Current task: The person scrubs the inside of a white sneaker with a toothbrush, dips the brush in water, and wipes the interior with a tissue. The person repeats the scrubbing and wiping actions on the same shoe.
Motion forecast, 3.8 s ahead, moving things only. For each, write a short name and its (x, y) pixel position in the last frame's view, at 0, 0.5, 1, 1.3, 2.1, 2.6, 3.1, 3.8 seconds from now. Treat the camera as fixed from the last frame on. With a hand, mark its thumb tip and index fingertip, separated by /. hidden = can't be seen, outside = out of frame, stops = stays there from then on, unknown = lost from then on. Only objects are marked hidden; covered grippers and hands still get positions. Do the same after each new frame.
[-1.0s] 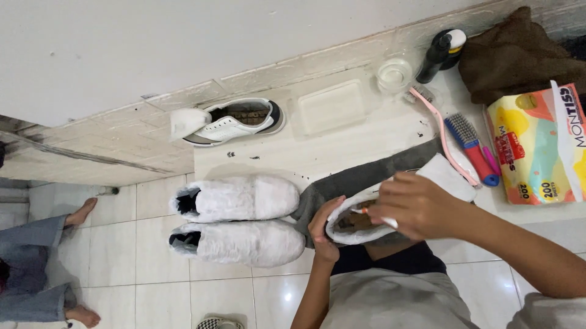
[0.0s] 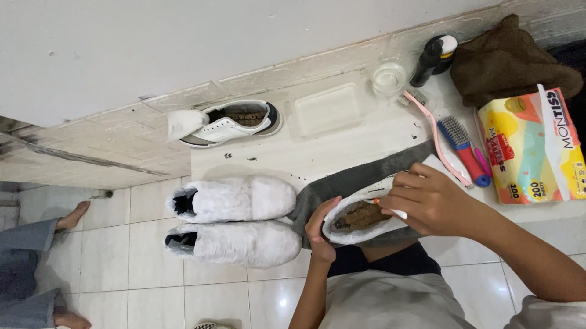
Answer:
white sneaker with tissue-covered tongue: (380, 210) (374, 212) (383, 210) (393, 204) (394, 204) (392, 200) (389, 198) (376, 220)
orange and white toothbrush: (380, 204) (364, 215) (381, 209) (484, 175) (504, 171) (525, 214) (506, 201) (494, 250)
left hand: (311, 243)/(336, 200) (310, 244)/(337, 199) (313, 240)/(334, 199) (347, 266)/(330, 242) (361, 232)/(326, 210) (347, 209)/(330, 182) (343, 212)/(314, 210) (418, 283)/(397, 240)
right hand: (380, 208)/(384, 208) (367, 222)/(369, 222) (389, 213)/(386, 212) (500, 189)/(500, 179) (460, 211)/(480, 192) (468, 255)/(502, 238) (460, 233)/(484, 219) (452, 287)/(479, 277)

